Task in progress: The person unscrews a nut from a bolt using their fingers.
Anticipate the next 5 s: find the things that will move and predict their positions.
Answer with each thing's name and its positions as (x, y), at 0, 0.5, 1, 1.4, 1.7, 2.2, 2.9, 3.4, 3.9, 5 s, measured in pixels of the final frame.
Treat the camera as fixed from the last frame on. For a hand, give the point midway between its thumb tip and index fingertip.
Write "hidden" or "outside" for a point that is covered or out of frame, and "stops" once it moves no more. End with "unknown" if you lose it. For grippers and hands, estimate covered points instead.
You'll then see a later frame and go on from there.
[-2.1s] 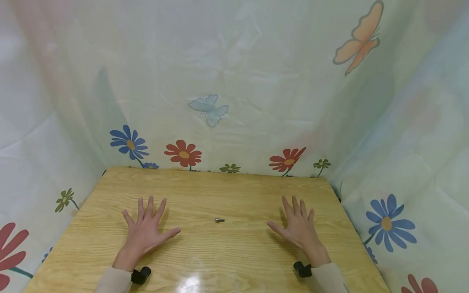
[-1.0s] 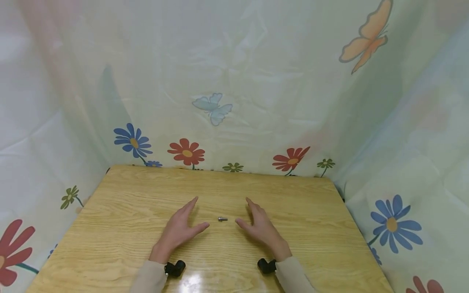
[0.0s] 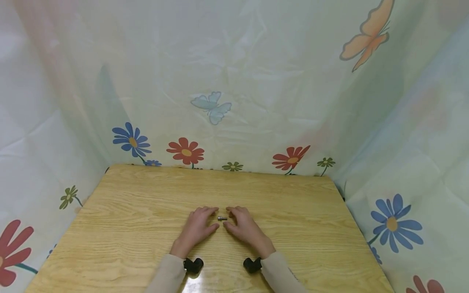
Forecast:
silver metal bolt: (222, 218) (222, 219) (223, 219) (223, 220) (226, 217) (231, 214) (229, 208) (228, 208) (229, 214) (230, 214)
small silver hex nut: (221, 218) (220, 219) (221, 219) (222, 220) (225, 217) (230, 214) (229, 208) (228, 209) (229, 214) (231, 214)
left hand: (229, 217) (230, 218) (231, 220) (232, 220) (234, 215) (239, 215) (238, 208) (237, 210) (238, 214) (239, 215)

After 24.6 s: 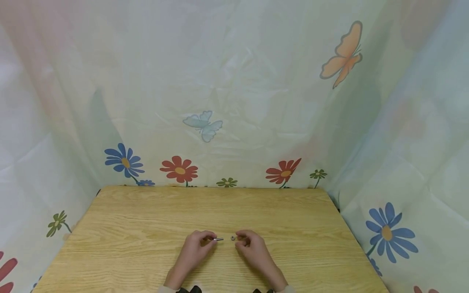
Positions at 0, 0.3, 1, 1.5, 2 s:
right hand: (246, 239) (243, 239) (239, 244) stops

